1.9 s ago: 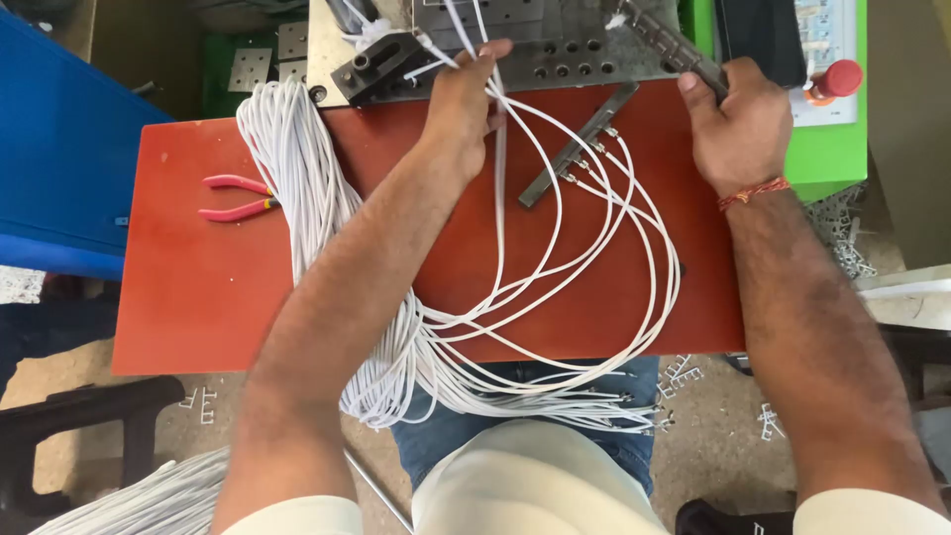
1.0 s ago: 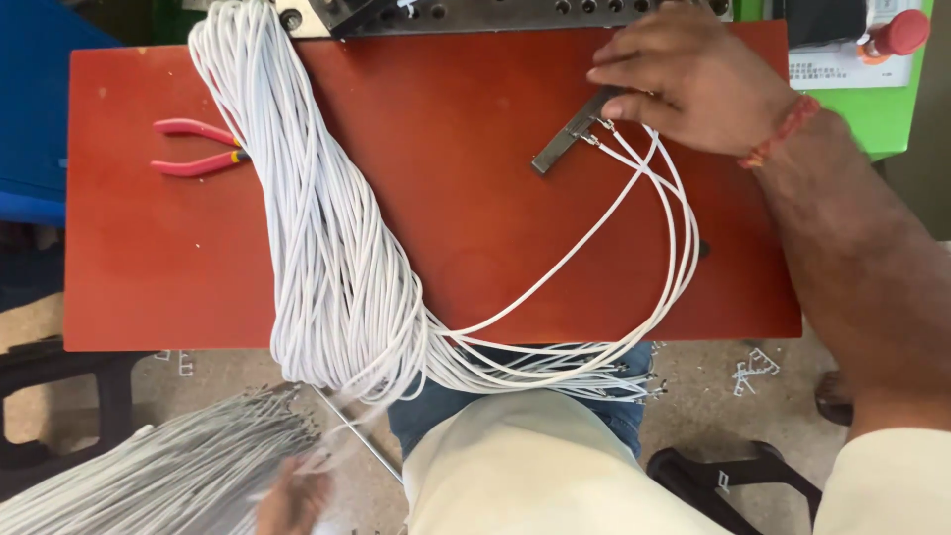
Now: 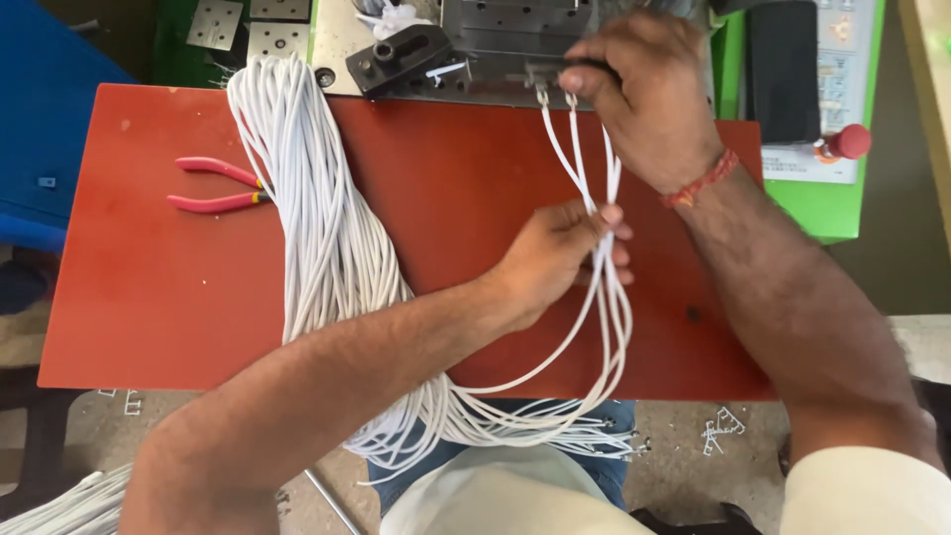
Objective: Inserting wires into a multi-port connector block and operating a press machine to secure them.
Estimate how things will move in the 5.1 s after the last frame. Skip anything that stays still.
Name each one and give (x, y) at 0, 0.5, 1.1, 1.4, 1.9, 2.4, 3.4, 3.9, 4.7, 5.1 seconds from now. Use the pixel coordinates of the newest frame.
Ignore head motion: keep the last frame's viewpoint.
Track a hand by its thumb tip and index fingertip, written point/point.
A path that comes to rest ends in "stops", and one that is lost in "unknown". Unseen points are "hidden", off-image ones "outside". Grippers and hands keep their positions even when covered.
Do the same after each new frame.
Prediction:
small bunch of white cables: (605, 238) (545, 114) (550, 120) (549, 118) (546, 125) (555, 134) (550, 142) stops
left hand: (610, 208)/(621, 237) (557, 28)/(566, 63) (557, 36)/(564, 75) (562, 41)/(569, 77) (547, 43)/(560, 61) (540, 41)/(552, 59) (518, 36)/(500, 6) (522, 38)/(503, 3) (509, 59)/outside unknown

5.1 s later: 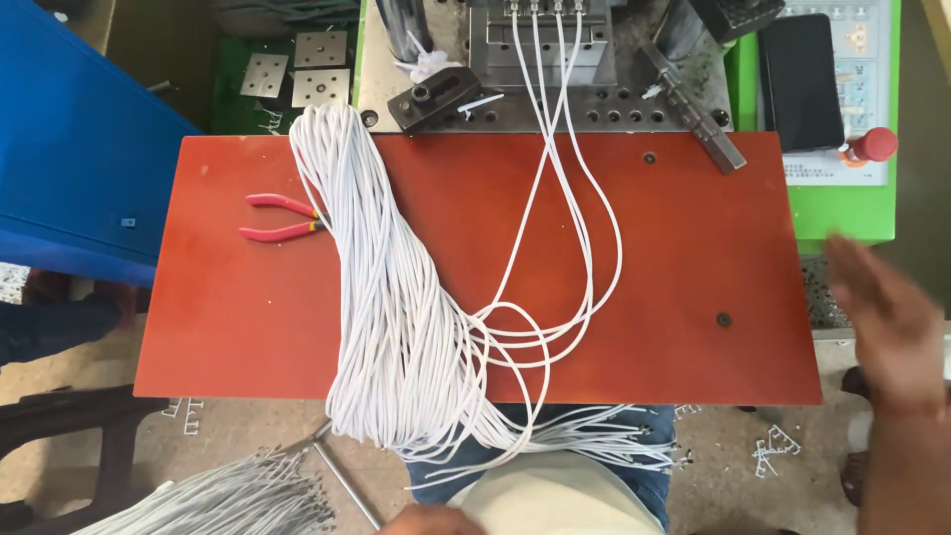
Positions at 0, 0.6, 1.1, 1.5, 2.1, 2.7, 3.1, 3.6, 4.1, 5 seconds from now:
small bunch of white cables: hidden hidden hidden hidden hidden hidden hidden hidden (566, 404) (670, 268)
large bundle of white cables: (386, 282) (386, 282) (386, 282) (386, 282) (386, 282) (394, 277) (397, 283) (383, 306) (387, 246) (387, 246)
right hand: (829, 291)/(829, 248) (669, 366)/(707, 346) (659, 364)/(699, 343) (660, 376)/(701, 358) (519, 484)/(515, 416) (522, 452)/(508, 447) (658, 460)/(635, 460) (581, 454)/(570, 412) (599, 444)/(596, 433) (831, 442)/(802, 392)

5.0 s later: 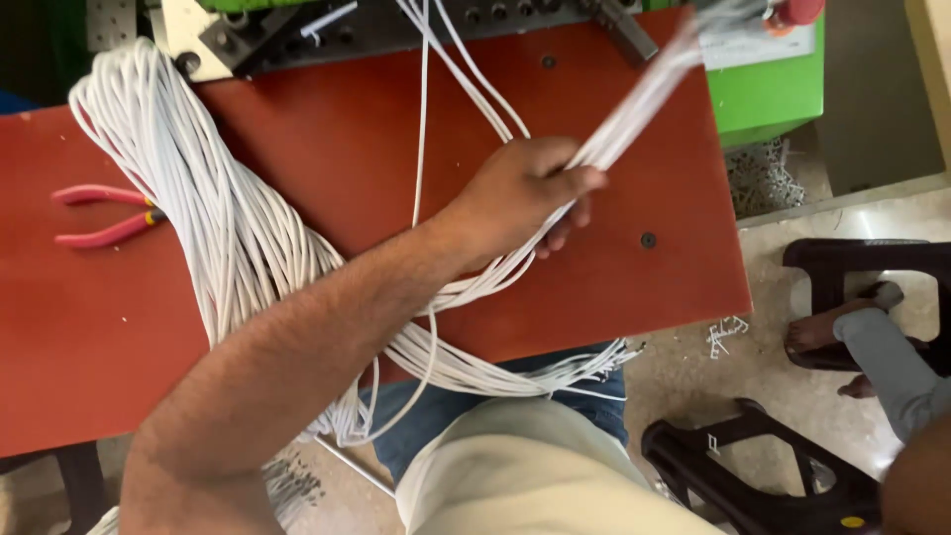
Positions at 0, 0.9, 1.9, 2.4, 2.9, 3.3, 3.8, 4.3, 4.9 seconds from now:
slotted metal jig bar: (618, 24) (618, 24) (618, 24) (618, 24) (618, 24) (618, 24) outside (602, 66) (568, 87)
small bunch of white cables: (582, 166) (598, 146) (653, 209) (695, 238) (661, 163) (628, 110) (645, 108) (648, 192) (641, 205)
single white cable with plug: hidden (674, 38) (574, 172) (578, 165) (644, 317) (751, 403) stops
left hand: (605, 187)/(605, 201) (591, 180)/(583, 201) (559, 135)/(579, 134) (584, 113)/(595, 108) (678, 300)/(693, 277) (655, 293)/(666, 281) outside (569, 106)/(554, 64) (636, 135)/(649, 46)
right hand: (780, 326)/(748, 275) (627, 88)/(612, 100) (645, 175)/(624, 179) (695, 218)/(672, 205) (671, 86)/(654, 71) (646, 0)/outside (684, 10)/(659, 24) (634, 69)/(618, 86) (613, 109)/(602, 124)

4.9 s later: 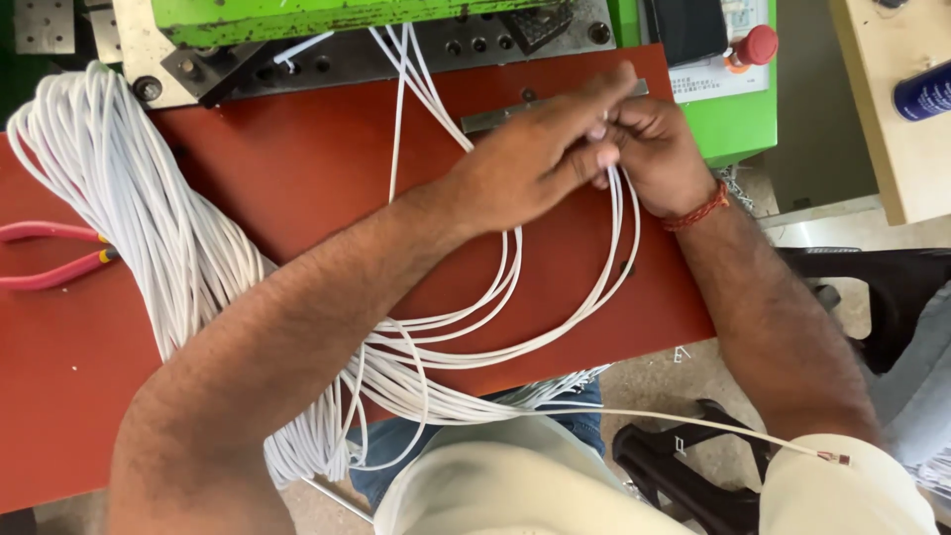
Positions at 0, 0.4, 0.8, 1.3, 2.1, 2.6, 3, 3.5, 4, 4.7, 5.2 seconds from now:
slotted metal jig bar: (547, 108) (564, 99) (565, 105) (560, 106) (554, 100) (556, 100) (559, 98) (562, 98) (563, 98) (561, 98) (555, 96)
small bunch of white cables: (621, 230) (615, 226) (611, 230) (612, 263) (622, 229) (622, 228) (623, 226) (629, 220) (632, 220) (631, 220) (621, 234)
left hand: (617, 165)/(630, 72) (557, 137)/(550, 126) (566, 154)/(551, 119) (520, 153)/(502, 119) (526, 163)/(505, 130) (521, 166)/(503, 129) (527, 165)/(510, 135) (531, 165)/(512, 137) (531, 165)/(513, 133) (531, 165)/(512, 132) (527, 158)/(507, 135)
right hand: (593, 133)/(582, 146) (581, 129)/(569, 134) (578, 132)/(571, 138) (557, 144)/(574, 149) (578, 130)/(593, 111) (572, 130)/(586, 116) (598, 111)/(612, 114) (606, 112)/(612, 104) (610, 111)/(614, 106) (602, 114)/(610, 107) (586, 113)/(596, 104)

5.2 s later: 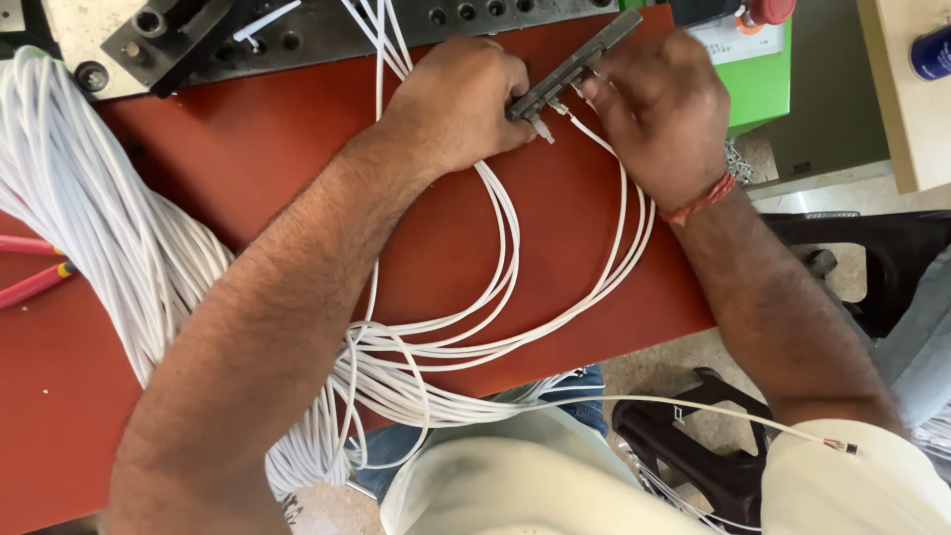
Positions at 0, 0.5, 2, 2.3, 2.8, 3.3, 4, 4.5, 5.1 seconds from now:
slotted metal jig bar: (569, 70) (567, 75) (511, 24) (511, 24) (511, 24) (511, 24) (529, 84) (455, 51) outside
small bunch of white cables: (493, 190) (493, 190) (493, 190) (403, 2) outside (348, 5) hidden hidden hidden
small bunch of white cables: (636, 223) (620, 258) (628, 142) (628, 142) (628, 142) (628, 142) (622, 210) (589, 197) (456, 54)
left hand: (532, 139)/(511, 114) (529, 133)/(511, 106) outside outside outside (382, 1)/outside (216, 512)/(225, 510) (453, 235)/(443, 181) outside/(476, 30)
right hand: (597, 90)/(610, 80) (561, 119)/(577, 118) (702, 162)/(655, 170) outside outside outside (561, 95)/(543, 46) (496, 37)/(502, 10) outside

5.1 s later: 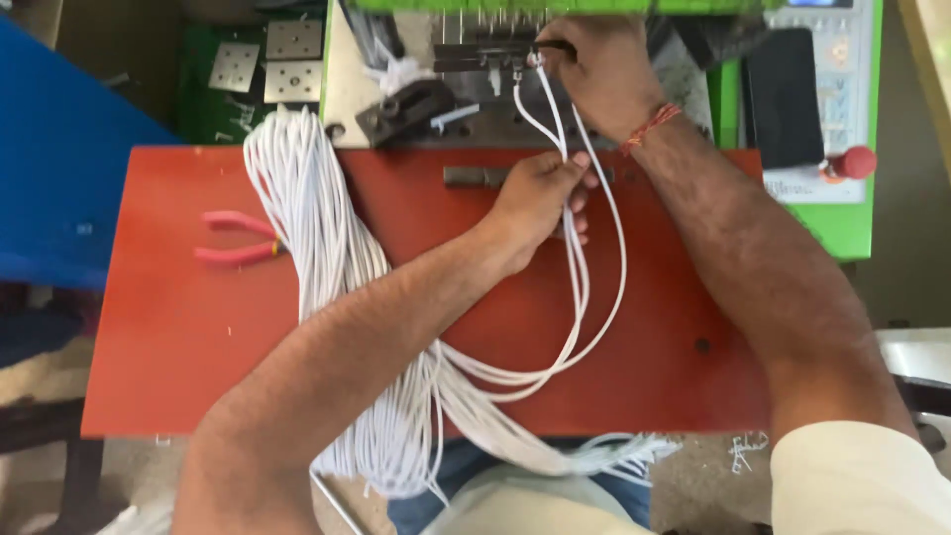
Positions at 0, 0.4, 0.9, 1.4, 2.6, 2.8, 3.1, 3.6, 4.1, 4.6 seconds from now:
small bunch of white cables: (575, 201) (536, 168) (552, 171) (544, 170) (554, 164) stops
left hand: (585, 158)/(591, 188) (557, 98)/(558, 131) (574, 106)/(578, 136) (564, 101)/(565, 123) (510, 118)/(505, 54) (510, 115)/(505, 60) (514, 118)/(505, 64) (510, 120)/(505, 74) (513, 129)/(504, 50) (507, 122)/(505, 56)
right hand: (538, 57)/(541, 51) (541, 18)/(552, 21) (563, 30)/(569, 22) (589, 42)/(586, 29) (563, 75)/(579, 78) (564, 73)/(581, 81) (552, 79)/(567, 88) (560, 69)/(572, 60) (533, 68)/(538, 56) (575, 77)/(574, 69)

